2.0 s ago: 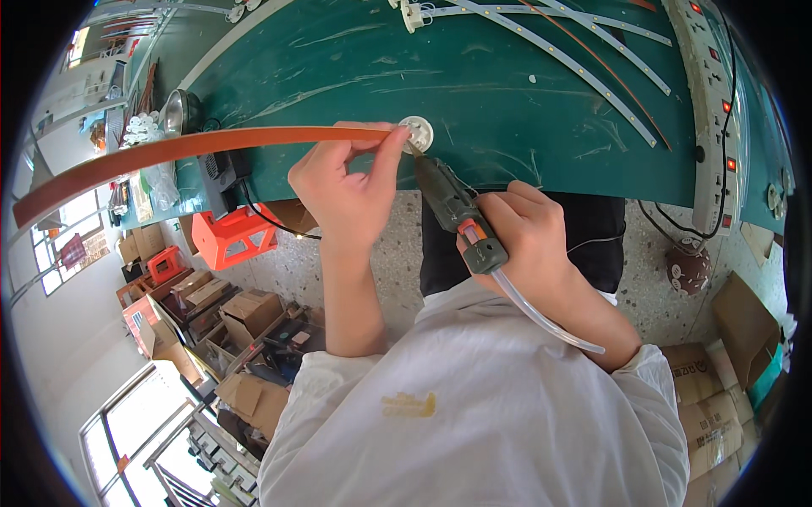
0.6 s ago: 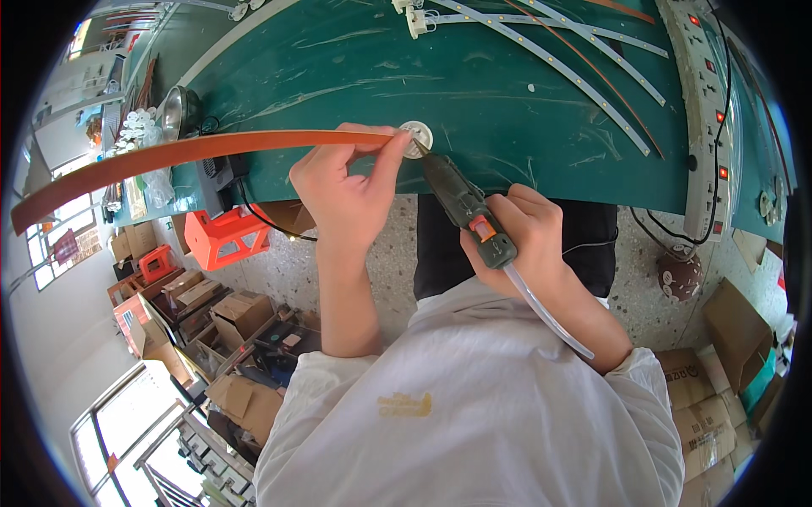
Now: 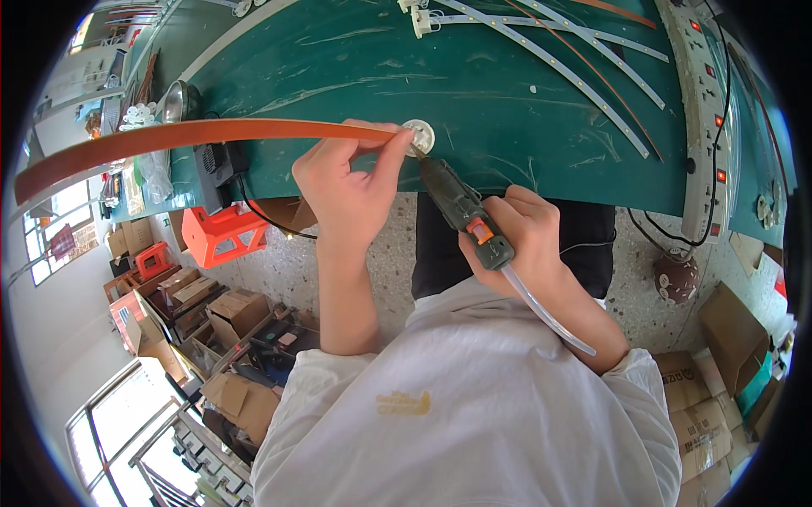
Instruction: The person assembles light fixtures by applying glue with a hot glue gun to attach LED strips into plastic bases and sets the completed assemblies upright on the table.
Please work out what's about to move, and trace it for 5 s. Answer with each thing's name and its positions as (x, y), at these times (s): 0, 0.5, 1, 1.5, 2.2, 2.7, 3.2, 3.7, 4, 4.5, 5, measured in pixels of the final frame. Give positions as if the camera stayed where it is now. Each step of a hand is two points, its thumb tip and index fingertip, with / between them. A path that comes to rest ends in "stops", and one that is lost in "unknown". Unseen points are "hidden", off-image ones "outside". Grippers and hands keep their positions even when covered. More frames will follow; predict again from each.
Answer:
dark green hot glue gun: (462, 209) (468, 209) (483, 204) (581, 163) (577, 157) (566, 154) (548, 132) (542, 133) (552, 137) (528, 193) (514, 209)
orange-backed LED strip with white base: (226, 129) (227, 133) (237, 116) (277, 55) outside outside hidden hidden hidden hidden hidden
orange-backed LED strip with white base: (609, 8) (609, 8) (609, 8) (609, 8) (609, 8) (609, 8) outside (362, 41) (321, 85) (346, 148) (266, 124)
left hand: (407, 133)/(395, 129) (409, 133)/(395, 130) (402, 131)/(391, 125) (376, 102)/(358, 89) outside outside (453, 10)/(456, 2) (390, 96)/(378, 97) (432, 124)/(421, 126) (432, 143)/(427, 143) (439, 137)/(426, 140)
right hand: (477, 235)/(496, 230) (481, 235)/(496, 227) (482, 227)/(506, 231) (555, 195)/(553, 173) (564, 196)/(569, 169) (555, 190)/(574, 176) (543, 167)/(566, 163) (541, 166)/(547, 148) (549, 169)/(552, 155) (525, 215)/(553, 222) (517, 229)/(537, 235)

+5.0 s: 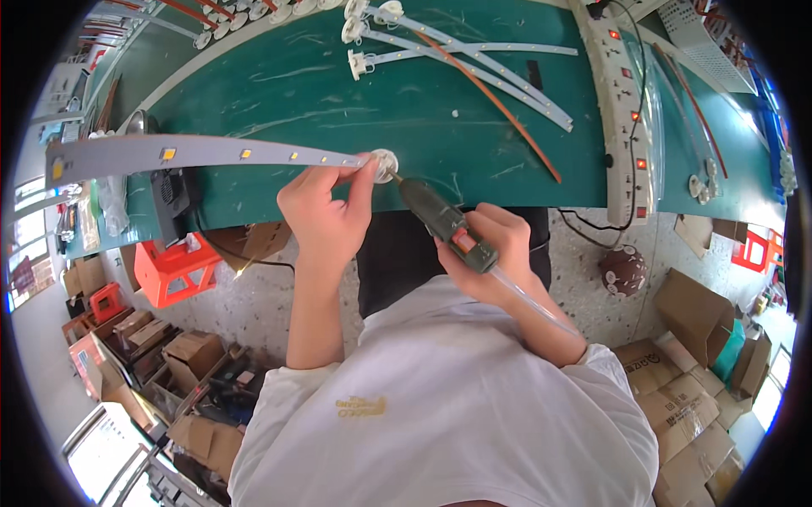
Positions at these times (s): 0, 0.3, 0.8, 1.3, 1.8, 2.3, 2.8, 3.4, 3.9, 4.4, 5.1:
dark green hot glue gun: (444, 222) (440, 219) (432, 222) (428, 223) (432, 219) (430, 213) (438, 210) (419, 207) (416, 207) (415, 209) (408, 210)
orange-backed LED strip with white base: (228, 152) (219, 155) (216, 164) (217, 159) (224, 164) (231, 146) (232, 157) (217, 124) (217, 118) (221, 114) (218, 104)
left hand: (373, 163)/(363, 167) (371, 161)/(361, 165) (371, 161)/(363, 162) (373, 164)/(366, 165) (374, 163)/(367, 162) (365, 166)/(372, 149) (359, 166)/(363, 154) (352, 147)/(347, 141) stops
right hand: (449, 239)/(468, 242) (443, 239)/(459, 239) (440, 244)/(453, 237) (436, 244)/(448, 237) (439, 241)/(453, 236) (436, 234)/(450, 230) (436, 233)/(450, 230) (424, 229)/(440, 227) (423, 227)/(438, 227) (419, 226)/(438, 229) (415, 229)/(433, 232)

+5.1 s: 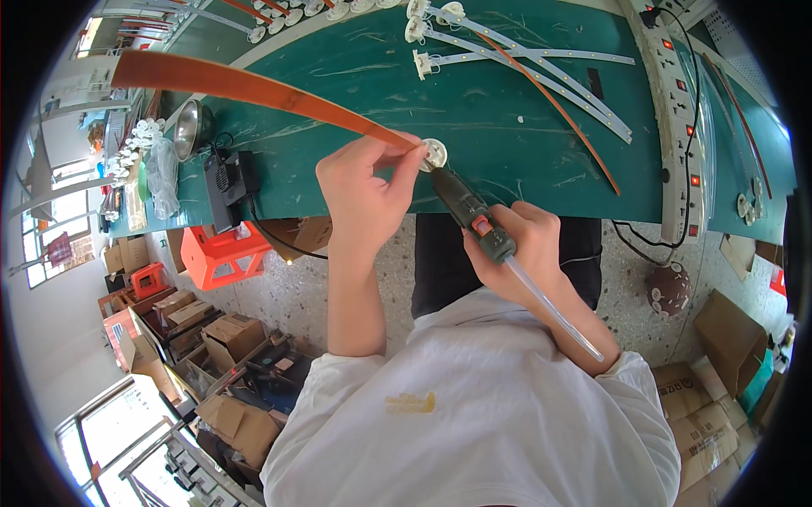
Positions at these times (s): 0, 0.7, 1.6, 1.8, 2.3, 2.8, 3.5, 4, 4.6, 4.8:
dark green hot glue gun: (471, 213) (477, 213) (510, 201) (514, 201) (493, 190) (497, 196) (545, 186) (553, 158) (528, 158) (521, 154)
orange-backed LED strip with white base: (282, 98) (288, 102) (349, 58) (347, 59) (357, 53) (356, 54) (255, 89) outside hidden hidden
left hand: (421, 148)/(416, 142) (420, 146)/(415, 138) (412, 114)/(404, 112) (411, 112)/(401, 109) (423, 120)/(411, 113) (422, 124)/(413, 118) (353, 107)/(346, 106) (299, 6)/(294, 7) (294, 20)/(284, 21) (256, 68)/(249, 67)
right hand: (477, 233)/(495, 236) (482, 232)/(501, 237) (502, 226)/(516, 222) (504, 224)/(519, 222) (487, 211)/(509, 216) (490, 218)/(512, 222) (529, 208)/(541, 200) (542, 186)/(542, 169) (519, 190)/(542, 182) (520, 187)/(539, 177)

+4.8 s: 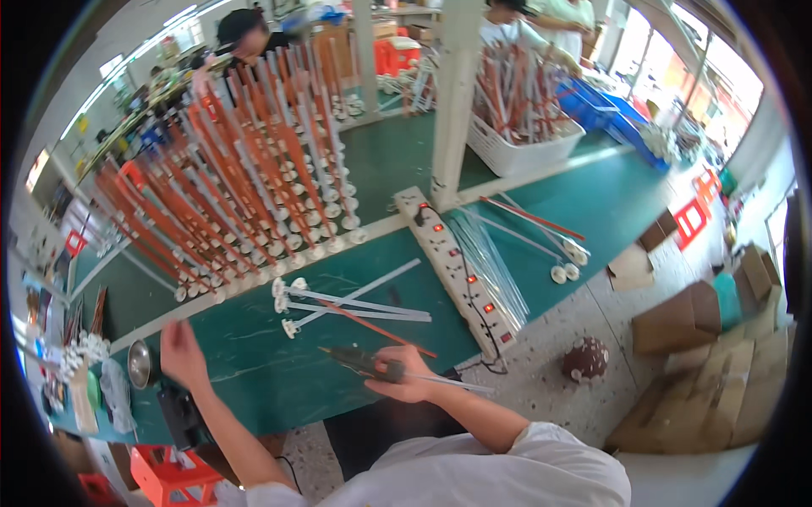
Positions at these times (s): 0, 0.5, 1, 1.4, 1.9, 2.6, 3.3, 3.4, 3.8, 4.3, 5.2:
dark green hot glue gun: (365, 364) (361, 363) (365, 364) (367, 365) (375, 362) (376, 362) (424, 372) (408, 383) (380, 404) (361, 415) (356, 421)
orange-backed LED strip with white base: (355, 303) (355, 303) (355, 303) (355, 303) (355, 303) (359, 310) (240, 321) (254, 340) (242, 361) (219, 384) (208, 391)
left hand: (191, 327)/(185, 324) outside outside (305, 397)/(290, 400) (273, 361)/(271, 385) (323, 311)/(326, 308) (273, 365)/(267, 366) (280, 381)/(274, 381) (292, 391)/(285, 388) (299, 395)/(292, 398) (297, 396)/(290, 397)
right hand: (373, 384)/(383, 372) (371, 384)/(381, 373) (373, 382)/(383, 374) (373, 384)/(384, 373) (380, 383)/(391, 370) (382, 382)/(398, 371) (429, 396)/(412, 371) (413, 404)/(398, 385) (382, 425)/(379, 419) (365, 425)/(375, 423) (361, 426)/(371, 425)

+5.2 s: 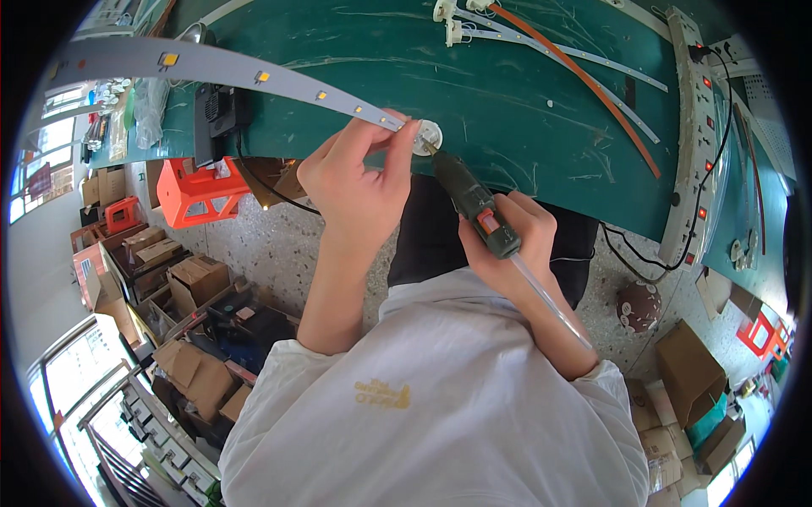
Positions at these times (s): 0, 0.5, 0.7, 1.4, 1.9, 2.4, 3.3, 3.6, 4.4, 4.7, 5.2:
orange-backed LED strip with white base: (254, 75) (255, 75) (255, 74) (263, 74) (267, 73) (292, 130) (264, 75) (269, 55) (267, 55) stops
left hand: (414, 124)/(404, 121) (414, 123)/(404, 123) (414, 124)/(404, 123) (417, 125)/(405, 125) (415, 125)/(405, 124) (408, 139)/(419, 128) (405, 123)/(404, 117) stops

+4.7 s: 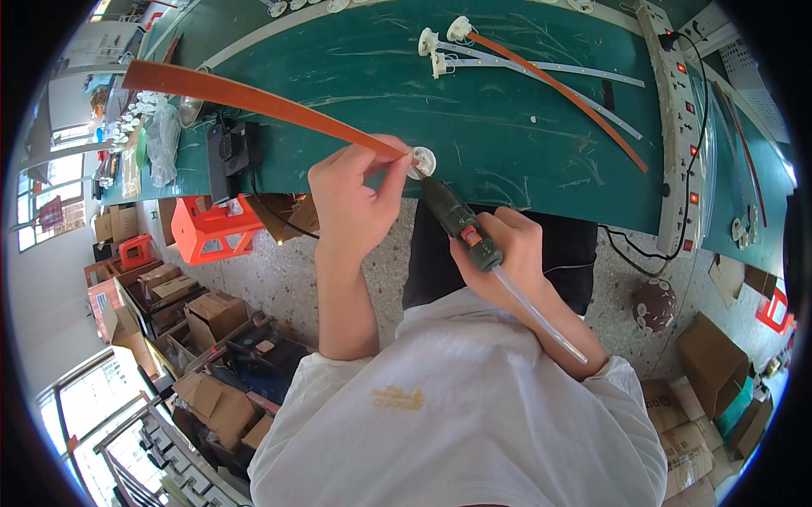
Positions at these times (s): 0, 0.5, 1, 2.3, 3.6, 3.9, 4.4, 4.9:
dark green hot glue gun: (459, 222) (466, 221) (464, 223) (582, 178) (564, 156) (564, 166) (562, 161) (520, 244)
orange-backed LED strip with white base: (279, 108) (276, 107) (278, 105) outside outside outside outside hidden
orange-backed LED strip with white base: (548, 77) (548, 77) (548, 77) (548, 77) (563, 86) (574, 46) (570, 35) (285, 98)
orange-backed LED strip with white base: (543, 66) (543, 66) (543, 66) (543, 66) (565, 61) (553, 61) stops
orange-backed LED strip with white base: (566, 91) (566, 91) (566, 91) (566, 91) (557, 115) (569, 62) (545, 58) (545, 58)
left hand: (406, 155)/(404, 147) (404, 155)/(405, 147) (404, 154)/(405, 148) outside (486, 64)/(497, 62) (486, 49)/(485, 48) (484, 39)/(482, 32) (425, 132)/(418, 123)
right hand: (463, 236)/(480, 242) (467, 236)/(484, 242) (470, 241)/(486, 244) (566, 198)/(569, 172) (553, 185)/(568, 178) (553, 196)/(571, 186) (551, 193)/(566, 182) (517, 265)/(528, 241)

